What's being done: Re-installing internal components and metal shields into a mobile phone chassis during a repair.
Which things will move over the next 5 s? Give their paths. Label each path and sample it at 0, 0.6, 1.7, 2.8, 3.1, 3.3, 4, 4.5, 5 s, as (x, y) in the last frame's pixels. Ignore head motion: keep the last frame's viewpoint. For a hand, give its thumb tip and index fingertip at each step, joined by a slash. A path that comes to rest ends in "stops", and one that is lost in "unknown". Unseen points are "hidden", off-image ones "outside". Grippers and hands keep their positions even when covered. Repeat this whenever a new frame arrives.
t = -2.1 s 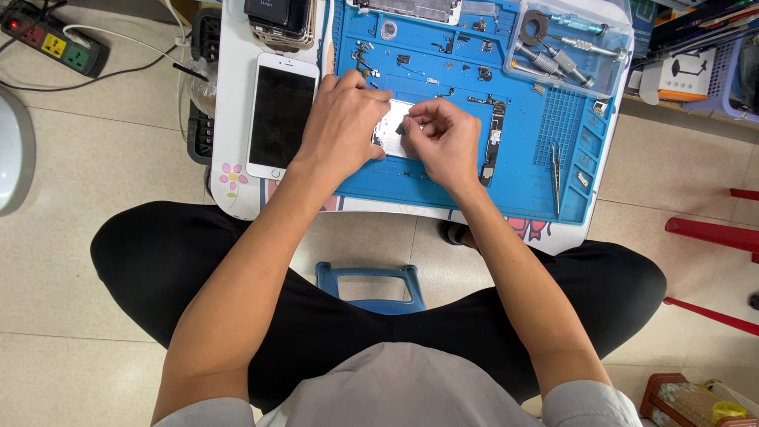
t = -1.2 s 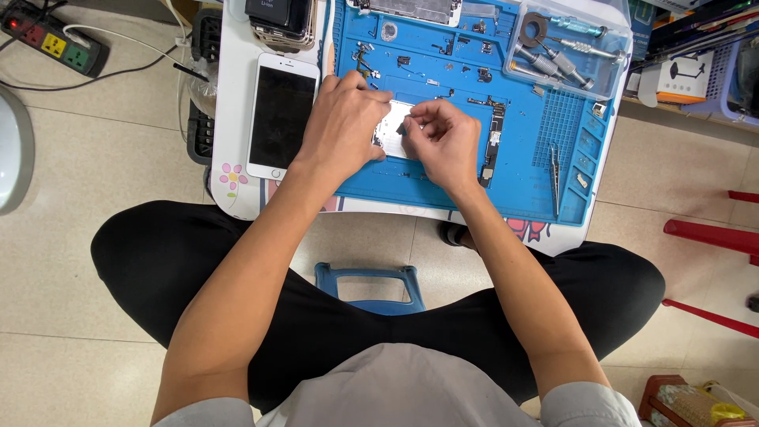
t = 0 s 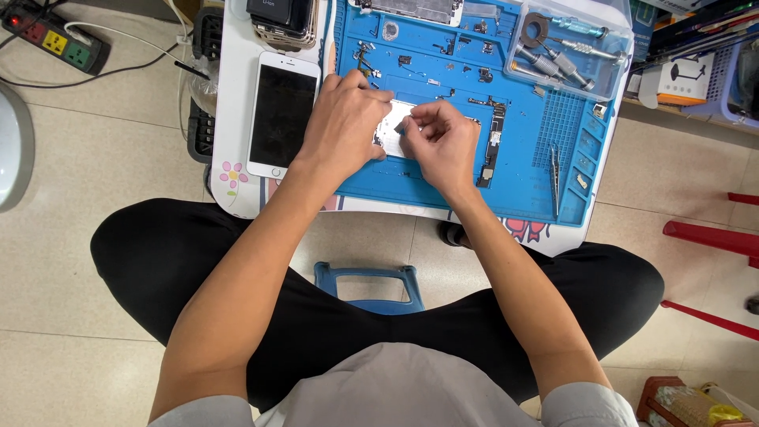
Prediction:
right hand: (407, 120)/(411, 116) (407, 119)/(409, 116) (402, 122)/(401, 118) (414, 122)/(417, 121) (414, 123)/(417, 122) (414, 130)/(418, 131) (419, 134)/(413, 136) stops

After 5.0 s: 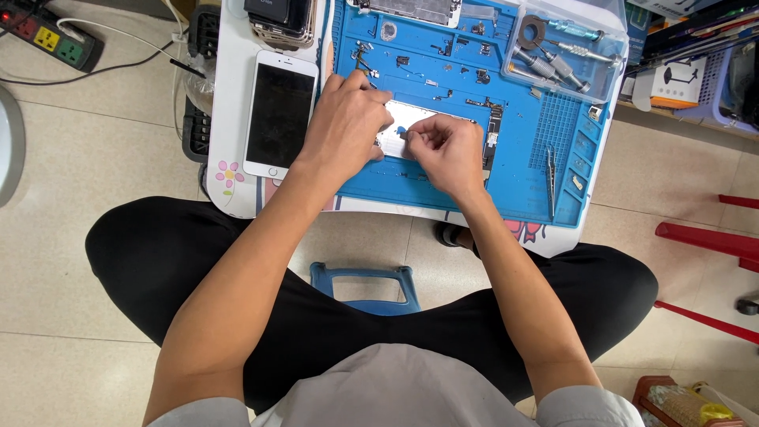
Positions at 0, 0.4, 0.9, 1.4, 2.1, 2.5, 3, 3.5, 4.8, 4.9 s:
right hand: (417, 138)/(408, 140) (416, 139)/(408, 140) (418, 137)/(410, 138) (416, 137)/(408, 136) (416, 138)/(407, 137) (417, 138)/(408, 137) (415, 137)/(408, 137) (414, 135)/(406, 136) (406, 124)/(394, 123) (407, 123)/(397, 122)

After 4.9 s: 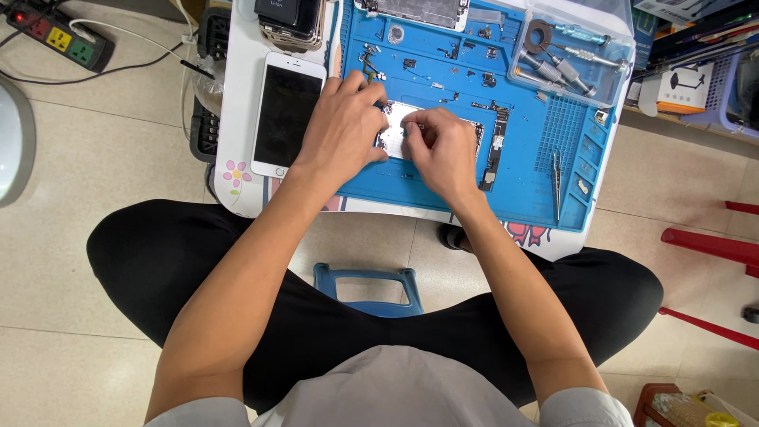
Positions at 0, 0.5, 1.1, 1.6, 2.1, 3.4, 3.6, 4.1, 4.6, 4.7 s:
small dark scraper blade: (404, 128) (403, 126) (405, 126) (403, 125) (404, 126) (398, 130) (394, 134) (395, 134) (429, 110) (429, 121)
left hand: (385, 155)/(378, 129) (385, 152)/(378, 128) (384, 152)/(378, 129) (386, 151)/(378, 127) (386, 152)/(378, 126) (386, 153)/(378, 119) (386, 154)/(378, 119) (385, 154)/(377, 120) (384, 157)/(376, 121) (415, 155)/(403, 123)
right hand: (413, 125)/(403, 124) (414, 126)/(404, 125) (414, 124)/(405, 123) (415, 125)/(403, 124) (412, 124)/(403, 122) (406, 131)/(397, 133) (404, 134)/(393, 135) (403, 135)/(394, 137) (439, 108)/(432, 106) (439, 117)/(434, 109)

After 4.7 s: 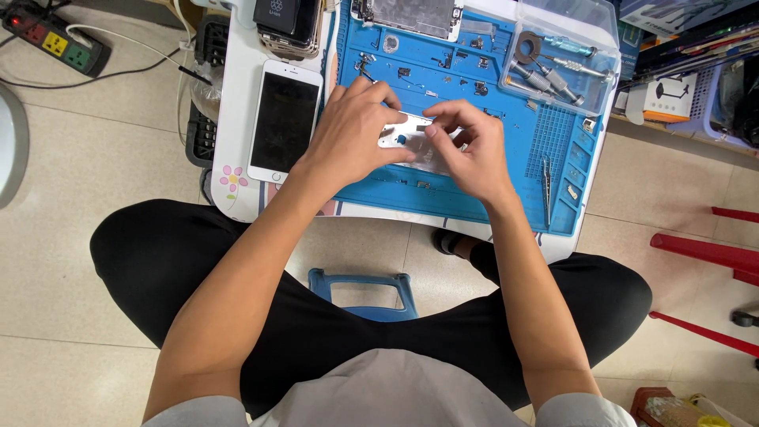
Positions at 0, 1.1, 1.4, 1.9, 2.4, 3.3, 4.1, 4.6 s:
silver phone chassis: (422, 144) (421, 144) (421, 144) (424, 143) (422, 144) (434, 129) stops
left hand: (409, 162)/(398, 131) (405, 98)/(394, 103) (399, 114)/(403, 88) (389, 132)/(379, 129) (373, 148)/(369, 122) (381, 121)/(385, 118) (424, 129)/(407, 84) (423, 99)/(411, 94)
right hand: (432, 124)/(427, 117) (548, 22)/(543, 25) (535, 30)/(544, 9) (490, 148)/(490, 150) (471, 130)/(471, 131) (488, 138)/(484, 134) (488, 140)/(479, 130) (485, 143)/(476, 134)

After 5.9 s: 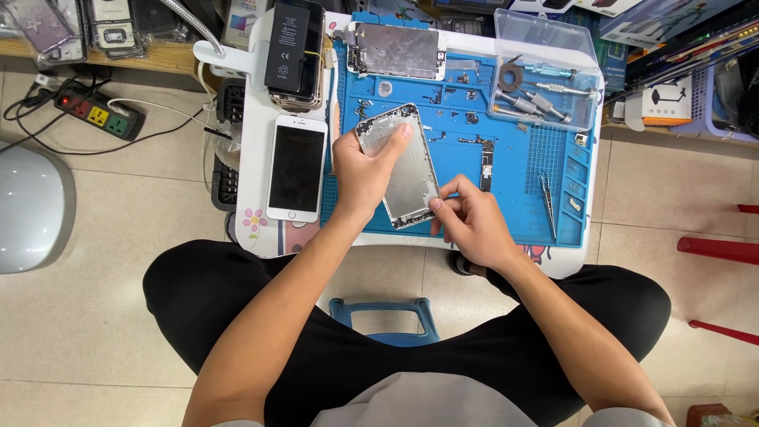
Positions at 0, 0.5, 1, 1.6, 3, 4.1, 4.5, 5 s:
silver phone chassis: (400, 166) (411, 163) (425, 195) (426, 166) (419, 167) stops
small dark scraper blade: hidden hidden hidden hidden hidden (529, 57) (473, 162) (459, 180)
left hand: (407, 127)/(401, 135) (403, 129)/(406, 113) (437, 183)/(442, 136) (430, 201)/(425, 140) (409, 196)/(419, 152) (408, 196)/(407, 173) (412, 198)/(415, 171) (450, 180)/(456, 181)
right hand: (435, 203)/(434, 205) (445, 201)/(439, 206) (480, 156)/(473, 159) (474, 155)/(468, 156) (545, 80)/(545, 77) (544, 56)/(539, 57) (483, 163)/(478, 161) (465, 179)/(460, 175)

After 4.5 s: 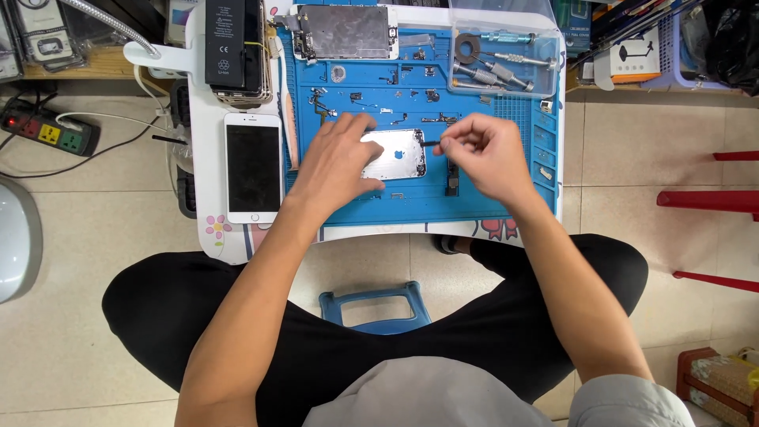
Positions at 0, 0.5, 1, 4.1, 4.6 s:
small dark scraper blade: (432, 144) (419, 164) (434, 161) (409, 170) (410, 166)
left hand: (377, 188)/(376, 159) (409, 165)/(416, 165) (398, 152)/(407, 157) unknown
right hand: (442, 144)/(437, 142) (426, 162)/(421, 158) (439, 163)/(433, 164) (421, 173)/(416, 181) (422, 170)/(417, 178)

